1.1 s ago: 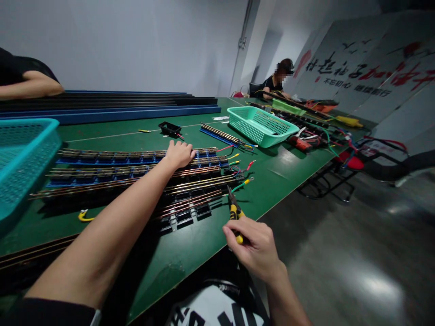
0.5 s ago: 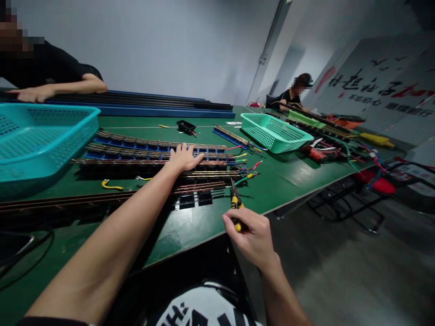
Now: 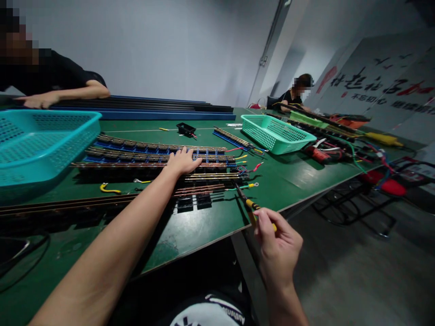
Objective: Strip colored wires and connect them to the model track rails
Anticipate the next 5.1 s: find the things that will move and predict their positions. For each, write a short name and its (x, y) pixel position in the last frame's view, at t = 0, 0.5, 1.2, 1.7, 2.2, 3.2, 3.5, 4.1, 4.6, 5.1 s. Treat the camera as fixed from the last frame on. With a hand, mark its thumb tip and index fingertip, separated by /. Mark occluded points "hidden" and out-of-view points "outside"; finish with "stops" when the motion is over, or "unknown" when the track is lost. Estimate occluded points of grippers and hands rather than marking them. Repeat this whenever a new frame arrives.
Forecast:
yellow-handled pliers: (253, 209) (242, 147) (223, 158) (224, 162) (241, 149) (249, 159) (233, 169) (246, 162) (250, 175) (242, 179)
right hand: (260, 215)/(256, 215) (250, 136)/(245, 143) (217, 155)/(216, 161) (218, 160)/(218, 166) (246, 138)/(240, 143) (252, 153)/(244, 156) (227, 163)/(225, 171) (245, 154)/(239, 160) (260, 164)/(252, 166) (247, 170)/(240, 173)

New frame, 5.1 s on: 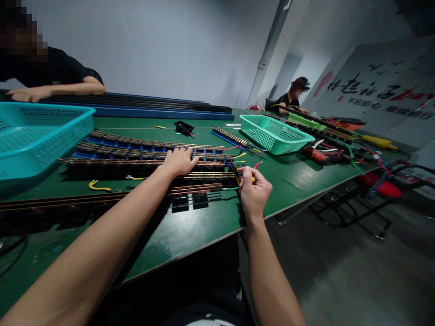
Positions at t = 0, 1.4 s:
yellow-handled pliers: (240, 177) (232, 180)
right hand: (246, 168)/(238, 171) (225, 177)/(220, 181)

